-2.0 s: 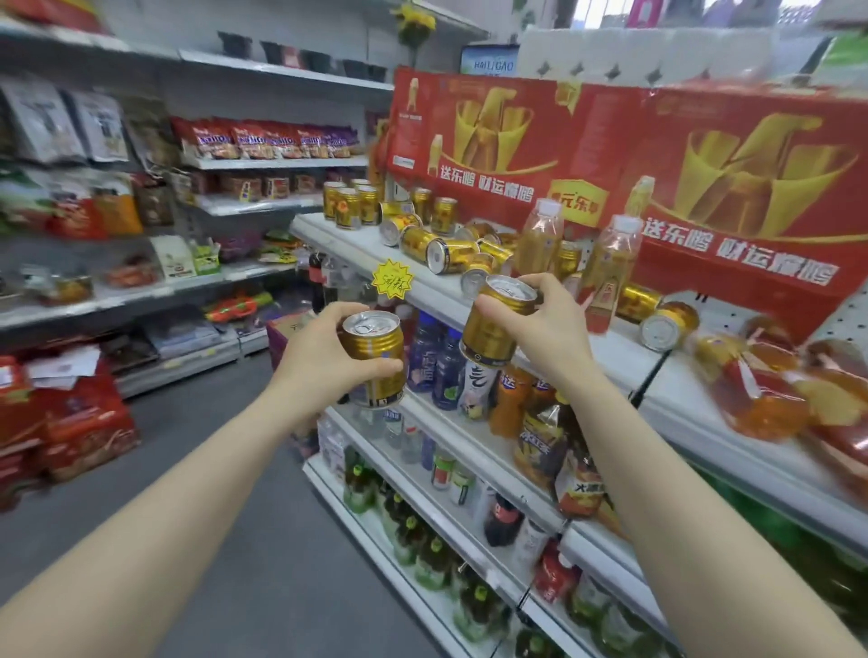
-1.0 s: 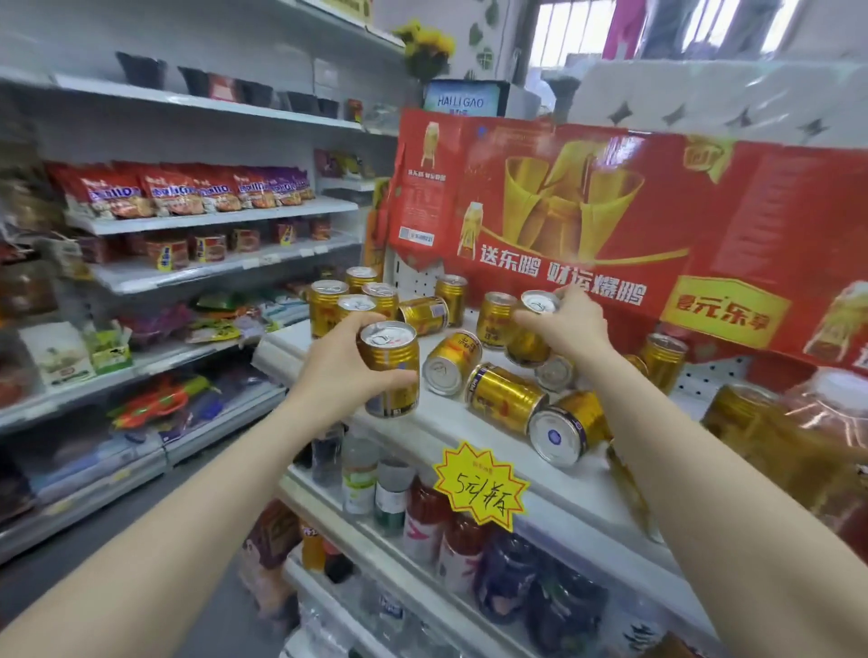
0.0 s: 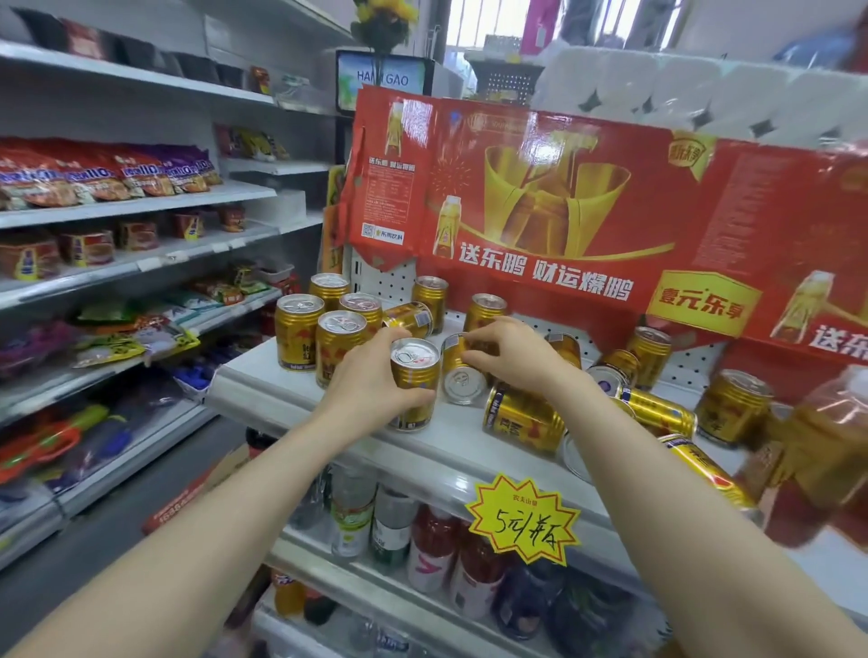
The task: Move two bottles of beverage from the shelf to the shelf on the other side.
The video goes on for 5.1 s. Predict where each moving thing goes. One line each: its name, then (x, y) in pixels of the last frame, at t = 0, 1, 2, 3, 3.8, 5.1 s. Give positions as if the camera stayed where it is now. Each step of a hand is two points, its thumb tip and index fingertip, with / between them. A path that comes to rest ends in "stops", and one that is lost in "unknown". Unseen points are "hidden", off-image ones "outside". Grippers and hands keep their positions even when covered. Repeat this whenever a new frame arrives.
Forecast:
amber energy drink bottle: (828, 438) (828, 438) (834, 459) outside outside outside
amber energy drink bottle: (814, 459) (814, 459) outside outside hidden hidden
left hand: (438, 394)/(409, 331) (505, 378)/(501, 319) outside/(811, 396) outside unknown
right hand: (462, 352)/(465, 338) (597, 390)/(603, 350) outside unknown

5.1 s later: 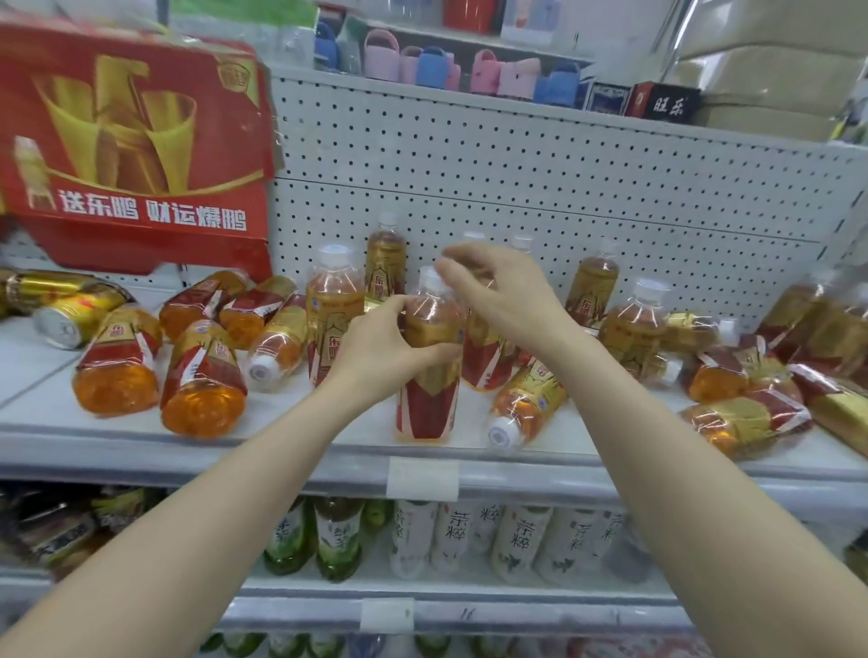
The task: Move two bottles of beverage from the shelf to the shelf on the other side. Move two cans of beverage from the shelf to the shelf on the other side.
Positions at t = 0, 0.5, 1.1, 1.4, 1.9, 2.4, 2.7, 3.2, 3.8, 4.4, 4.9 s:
amber energy drink bottle: (430, 357) (462, 348) (463, 347) (458, 353) (434, 333) hidden hidden hidden hidden hidden hidden
amber energy drink bottle: (334, 315) (336, 323) (336, 322) (335, 324) (302, 314) hidden hidden hidden hidden hidden hidden
left hand: (464, 348)/(432, 309) (357, 326)/(322, 276) (360, 335)/(315, 297) (344, 349)/(318, 307) outside outside outside outside outside outside outside
right hand: (439, 264)/(443, 250) (444, 285)/(459, 255) (451, 283)/(460, 256) (440, 285)/(451, 253) (128, 326)/(138, 270) outside outside outside outside outside outside

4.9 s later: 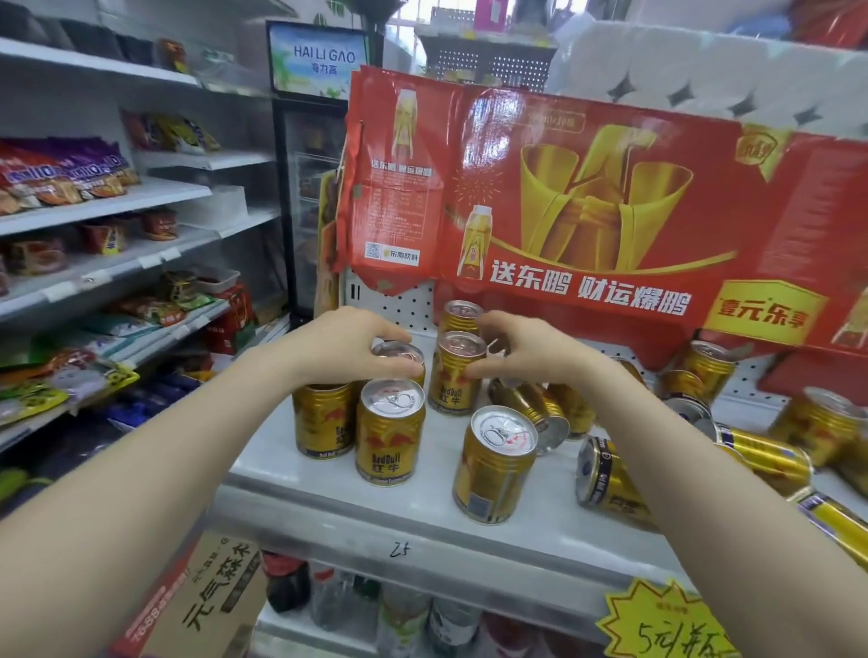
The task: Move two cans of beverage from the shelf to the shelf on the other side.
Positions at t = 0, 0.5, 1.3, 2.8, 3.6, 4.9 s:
gold Red Bull can: (494, 463) (494, 463) (459, 454) (461, 445) stops
gold Red Bull can: (532, 411) (523, 396) (523, 422) (510, 407) stops
gold Red Bull can: (614, 482) (614, 482) (614, 482) (614, 482) (614, 482) (590, 478)
gold Red Bull can: (727, 495) (727, 495) (727, 495) (727, 495) (727, 495) (719, 524)
gold Red Bull can: (625, 389) (625, 389) (625, 389) (604, 381) (616, 397) (616, 386)
left hand: (424, 365)/(416, 337) (460, 362)/(457, 331) (506, 450)/(479, 393) (592, 398)/(582, 358) (626, 411)/(622, 367) (629, 495)/(600, 409)
right hand: (465, 369)/(473, 326) (520, 430)/(531, 382) (506, 406)/(521, 370) (617, 412)/(623, 364) (657, 387)/(642, 347) (674, 483)/(689, 453)

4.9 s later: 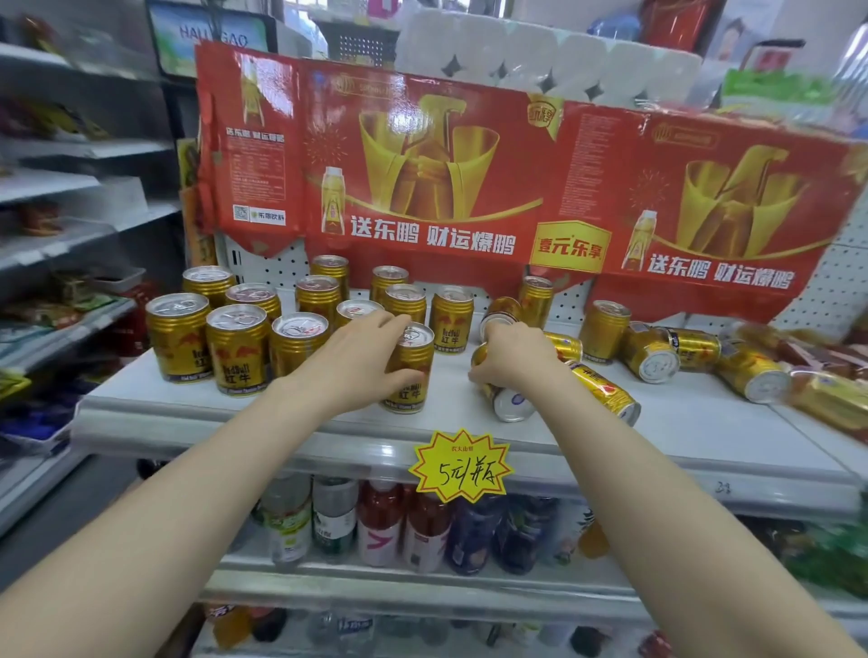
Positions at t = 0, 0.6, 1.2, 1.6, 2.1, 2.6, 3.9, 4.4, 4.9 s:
gold Red Bull can: (505, 391) (475, 352) (483, 359) (459, 360) stops
gold Red Bull can: (604, 393) (604, 393) (587, 384) (545, 365) (547, 368) (550, 367) (531, 371) stops
gold Red Bull can: (563, 347) (563, 347) (563, 347) (559, 347) (555, 346) (585, 348) stops
gold Red Bull can: (499, 317) (499, 317) (499, 317) (499, 317) (499, 317) (499, 317) (519, 319) stops
gold Red Bull can: (604, 330) (604, 330) (604, 330) (604, 330) (604, 330) (604, 330) (604, 330) (589, 319) (573, 312)
left hand: (425, 370)/(412, 314) (431, 360)/(420, 315) (504, 350)/(493, 311) (480, 351)/(464, 310) (565, 355)/(537, 315) (578, 355)/(543, 321) (521, 342)/(522, 286) (529, 316)/(524, 283) (600, 344)/(581, 324)
right hand: (479, 369)/(493, 348) (468, 351)/(486, 311) (571, 415)/(583, 366) (519, 373)/(519, 322) (549, 373)/(544, 328) (574, 349)/(568, 312) (577, 303)/(574, 297) (584, 321)/(579, 293) (581, 335)/(576, 314)

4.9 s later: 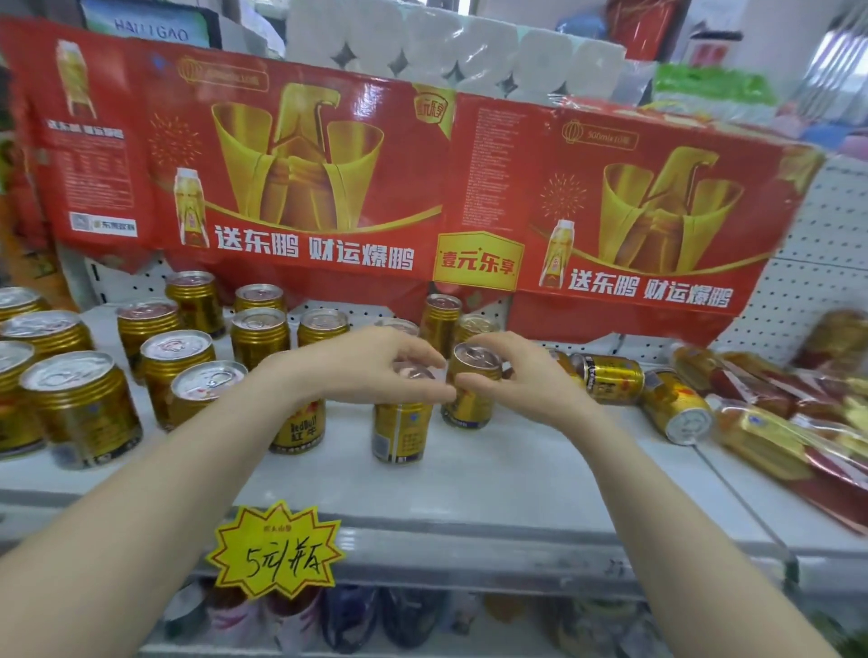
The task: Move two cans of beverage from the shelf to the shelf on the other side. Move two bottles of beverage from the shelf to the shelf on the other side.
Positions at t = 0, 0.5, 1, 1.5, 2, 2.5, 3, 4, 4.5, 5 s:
gold Red Bull can: (401, 421) (394, 402) (383, 396) (383, 396) (383, 396) (383, 396) (383, 396) (383, 396) (383, 396) hidden
gold Red Bull can: (472, 385) (479, 404) stops
gold Red Bull can: (559, 387) (559, 387) (573, 394) (566, 378) (563, 402) (537, 419) (520, 410) stops
gold Red Bull can: (612, 379) (612, 379) (612, 379) (605, 376) (614, 394) (600, 404) (609, 407) (606, 407) stops
gold Red Bull can: (675, 406) (675, 406) (675, 406) (675, 406) (675, 406) (675, 406) (670, 402) (701, 424) stops
amber energy drink bottle: hidden (802, 462) (802, 462) (802, 462) (802, 462) (802, 462) (802, 462) (805, 467) (806, 469) (797, 495)
left hand: (456, 392)/(453, 361) (411, 395)/(427, 347) (577, 387)/(585, 353) (585, 407)/(571, 359) (604, 415)/(569, 362) (598, 413)/(544, 363) (622, 402)/(622, 373) (624, 401)/(624, 370) (842, 443)/(815, 408) outside/(862, 479)
right hand: (459, 372)/(464, 344) (470, 388)/(483, 350) (644, 386)/(635, 345) (615, 397)/(611, 360) (607, 395)/(611, 344) (598, 392)/(595, 352) (652, 423)/(687, 384) (769, 391)/(752, 373) outside/(858, 431) outside

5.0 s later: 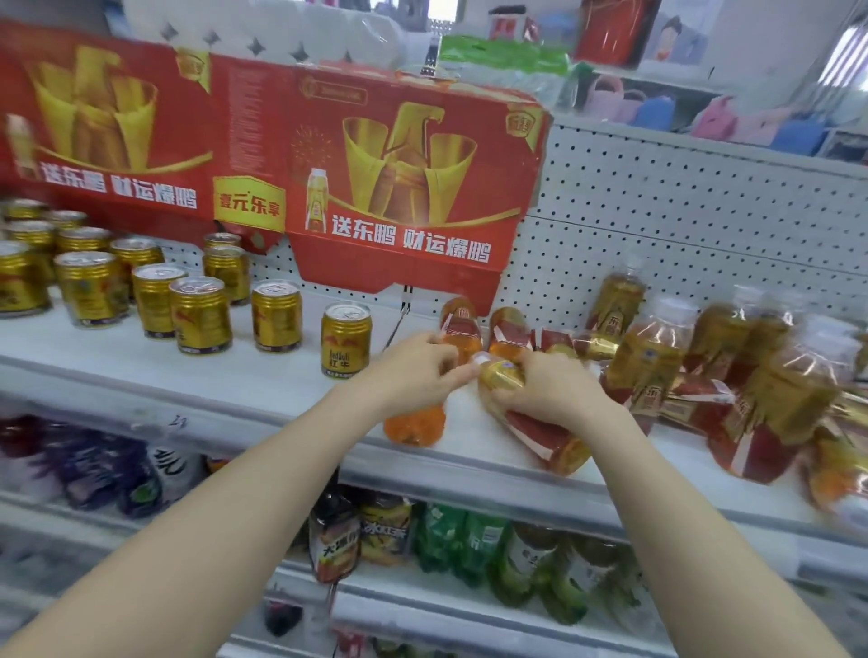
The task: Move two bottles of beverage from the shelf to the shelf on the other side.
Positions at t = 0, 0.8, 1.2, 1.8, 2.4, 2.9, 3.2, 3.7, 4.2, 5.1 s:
amber energy drink bottle: (418, 407) (405, 350) (397, 343) (398, 337) stops
amber energy drink bottle: (532, 414) (488, 343) (430, 296) stops
amber energy drink bottle: (509, 332) (509, 332) (509, 332) (504, 338) (509, 388) (516, 389) (518, 387) (488, 396) (470, 364) (480, 366)
amber energy drink bottle: (553, 343) (553, 343) (553, 343) (553, 343) (553, 343) (554, 358) (565, 366) (569, 372) (562, 353) (524, 311)
left hand: (479, 371)/(445, 387) (432, 376)/(390, 300) (420, 366)/(389, 293) (430, 342)/(392, 259) (429, 338)/(390, 259) (466, 347)/(471, 282) (564, 398)/(549, 376) (530, 417)/(481, 374) (499, 379)/(451, 336) (507, 381)/(480, 271)
right hand: (488, 386)/(520, 376) (471, 323)/(503, 290) (404, 293)/(433, 260) (479, 364)/(505, 335) (492, 393)/(519, 360) (560, 368)/(568, 355) (561, 403)/(572, 378) (574, 422)/(568, 385) (589, 330)/(593, 298) (539, 271)/(543, 244)

